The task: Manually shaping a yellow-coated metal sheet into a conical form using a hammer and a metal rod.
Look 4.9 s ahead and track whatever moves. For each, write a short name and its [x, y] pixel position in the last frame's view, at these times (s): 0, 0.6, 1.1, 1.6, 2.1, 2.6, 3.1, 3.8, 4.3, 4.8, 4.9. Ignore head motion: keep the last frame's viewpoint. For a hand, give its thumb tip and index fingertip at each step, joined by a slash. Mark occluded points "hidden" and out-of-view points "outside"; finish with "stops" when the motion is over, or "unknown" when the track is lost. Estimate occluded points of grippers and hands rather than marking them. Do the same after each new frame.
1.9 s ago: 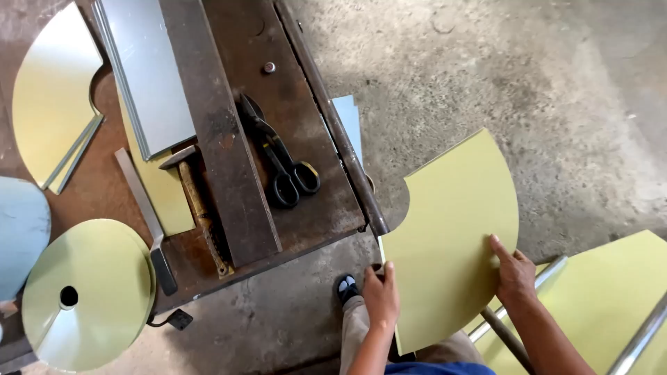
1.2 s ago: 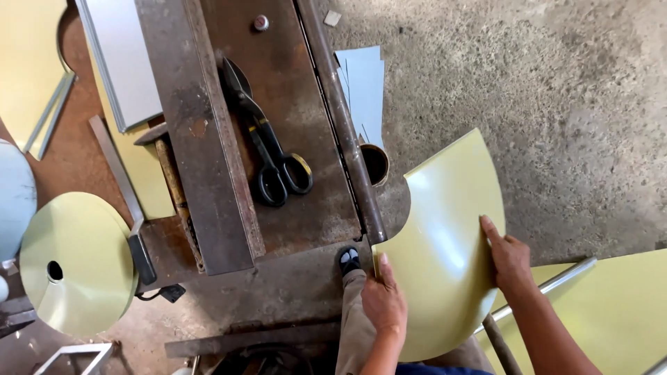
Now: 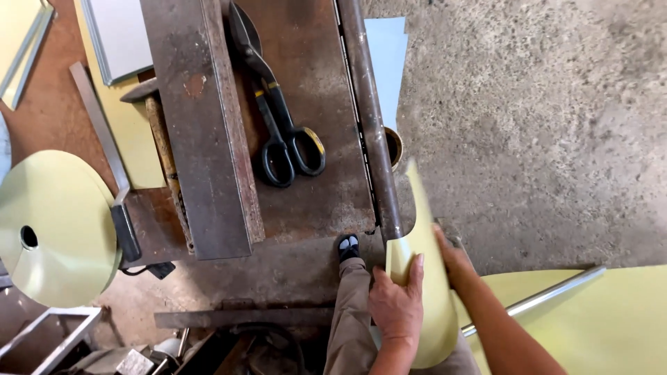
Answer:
yellow-coated fan-shaped metal sheet: [427, 279] [437, 264] [494, 263] [421, 273] [468, 263] [454, 257] [433, 260] [464, 261] [447, 266] [440, 272] [423, 275]
left hand: [421, 258]/[392, 272] [418, 261]/[391, 270] [433, 276]/[375, 263] [431, 265]/[392, 271] [432, 275]/[373, 258] [428, 266]/[370, 253] [432, 271]/[367, 250] [431, 274]/[361, 256] stops
right hand: [442, 231]/[442, 258] [463, 230]/[458, 253] [537, 267]/[539, 297] [441, 242]/[438, 265] [511, 265]/[508, 297] [499, 251]/[488, 272] [460, 246]/[452, 262] [503, 258]/[506, 272] [490, 257]/[474, 266] [479, 249]/[488, 278] [454, 244]/[455, 267]

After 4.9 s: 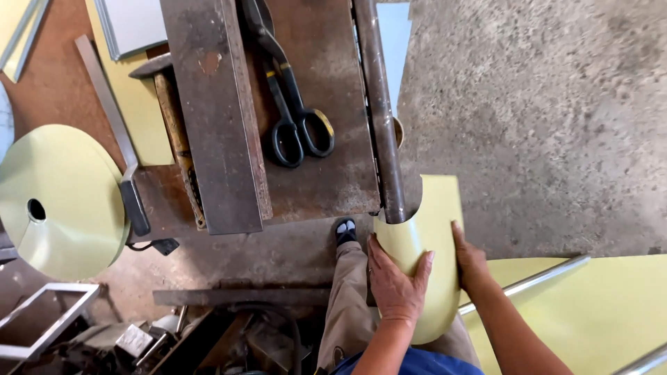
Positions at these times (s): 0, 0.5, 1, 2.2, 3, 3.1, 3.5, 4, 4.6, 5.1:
yellow-coated fan-shaped metal sheet: [425, 254] [466, 254] [427, 252] [452, 257] [457, 264] [458, 265] [422, 257] [451, 265] [446, 266] [420, 263]
right hand: [456, 226]/[454, 249] [510, 250]/[517, 271] [464, 227]/[450, 242] [489, 265]/[485, 289] [512, 275]/[528, 284] [512, 256]/[518, 263] [452, 223]/[443, 242] [496, 259]/[500, 272] [487, 266]/[490, 290] [454, 264]/[436, 272]

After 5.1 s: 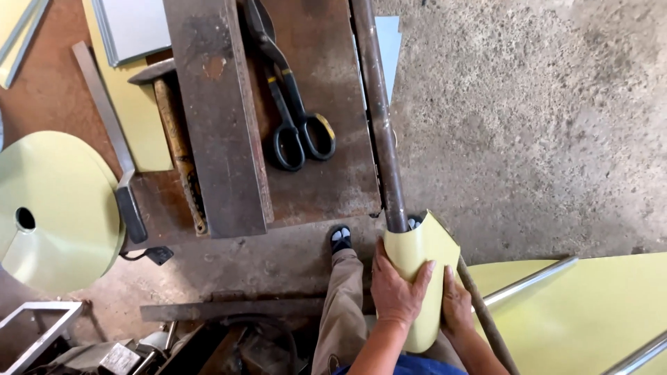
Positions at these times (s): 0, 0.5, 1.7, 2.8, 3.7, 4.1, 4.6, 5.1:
yellow-coated fan-shaped metal sheet: [421, 271] [438, 285] [424, 281] [430, 281] [427, 280] [422, 280] stops
left hand: [433, 263]/[377, 238] [438, 272]/[375, 242] [437, 264]/[378, 244] [431, 259]/[371, 238] [426, 251]/[372, 230] [426, 257]/[381, 228] stops
right hand: [454, 272]/[436, 280] [458, 269]/[501, 243] [435, 246]/[441, 242] [446, 256]/[478, 269] [438, 258]/[464, 274] [435, 256]/[442, 269] [437, 264]/[447, 278] [437, 267]/[453, 279]

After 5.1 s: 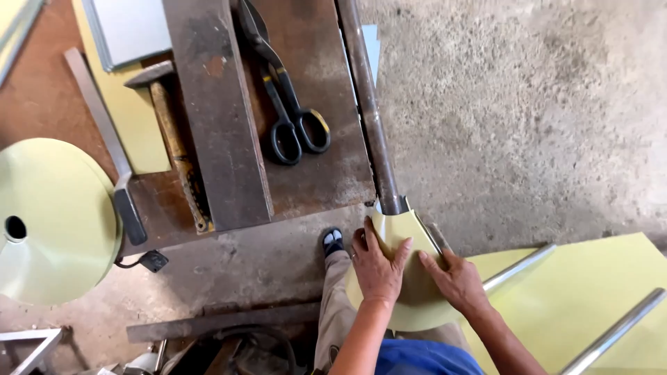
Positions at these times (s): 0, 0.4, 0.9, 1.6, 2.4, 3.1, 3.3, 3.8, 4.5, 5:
yellow-coated fan-shaped metal sheet: [409, 271] [404, 275] [407, 265] [407, 263] [406, 261] [406, 262] [407, 264] [401, 265] [422, 300] [418, 293]
left hand: [411, 241]/[365, 218] [401, 238]/[359, 225] [406, 233]/[370, 219] [407, 234]/[371, 216] [401, 231]/[379, 214] [403, 230]/[386, 210] [401, 230]/[388, 217] [407, 226]/[374, 210] [428, 351]/[403, 330] [404, 316]/[396, 329]
right hand: [422, 256]/[439, 267] [415, 243]/[419, 253] [417, 237]/[409, 248] [414, 241]/[405, 251] [411, 240]/[402, 249] [412, 240]/[402, 245] [410, 239]/[402, 241] [416, 228]/[413, 243] [427, 318]/[436, 303] [459, 252]/[458, 274]

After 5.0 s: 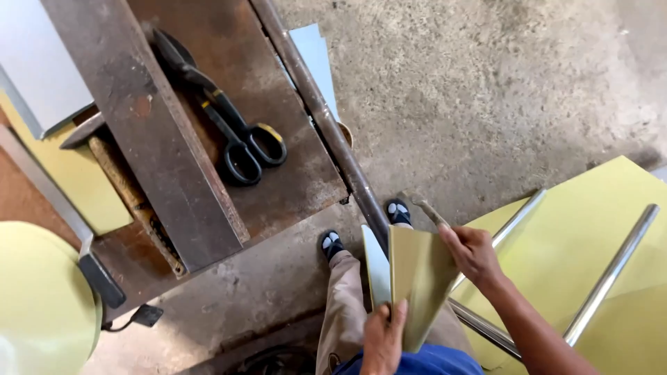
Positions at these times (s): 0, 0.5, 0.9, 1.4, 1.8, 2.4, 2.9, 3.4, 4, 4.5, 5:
yellow-coated fan-shaped metal sheet: [415, 279] [411, 256] [401, 260] [404, 260] [420, 258] [401, 259] [397, 254] [399, 251] [394, 252] [392, 251] [398, 249]
left hand: [407, 305]/[403, 321] [373, 225]/[389, 226] [374, 224]/[391, 228] [366, 234]/[386, 233] [375, 235]/[363, 248] [362, 235]/[371, 247] [365, 232]/[366, 248] [365, 230]/[350, 245] [364, 227]/[347, 234] [361, 227]/[335, 236] [362, 232]/[333, 248]
right hand: [443, 228]/[450, 250] [412, 181]/[422, 209] [390, 188]/[399, 209] [394, 186]/[405, 206] [399, 191]/[414, 208] [403, 230]/[420, 203] [395, 229]/[420, 195] [396, 229]/[429, 193] [394, 234]/[408, 201] [397, 233]/[412, 203] [395, 231]/[430, 190]

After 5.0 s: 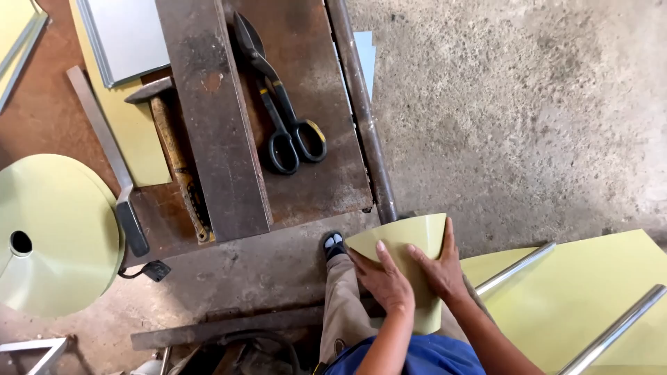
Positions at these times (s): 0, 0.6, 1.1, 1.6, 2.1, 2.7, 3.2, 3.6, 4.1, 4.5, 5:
left hand: [379, 242]/[345, 249] [383, 238]/[346, 245] [388, 239]/[358, 243] [385, 240]/[353, 247] [388, 243]/[356, 247] [381, 239]/[353, 248] [370, 248]/[349, 254] [371, 240]/[357, 245] [374, 238]/[355, 241] [375, 240]/[345, 245] [372, 247]/[342, 250]
right hand: [409, 249]/[453, 218] [402, 247]/[450, 210] [399, 247]/[429, 214] [401, 246]/[420, 211] [404, 250]/[418, 219] [406, 248]/[435, 214] [410, 256]/[453, 218] [398, 254]/[427, 216] [401, 248]/[426, 211] [405, 247]/[443, 216] [396, 255]/[435, 218]

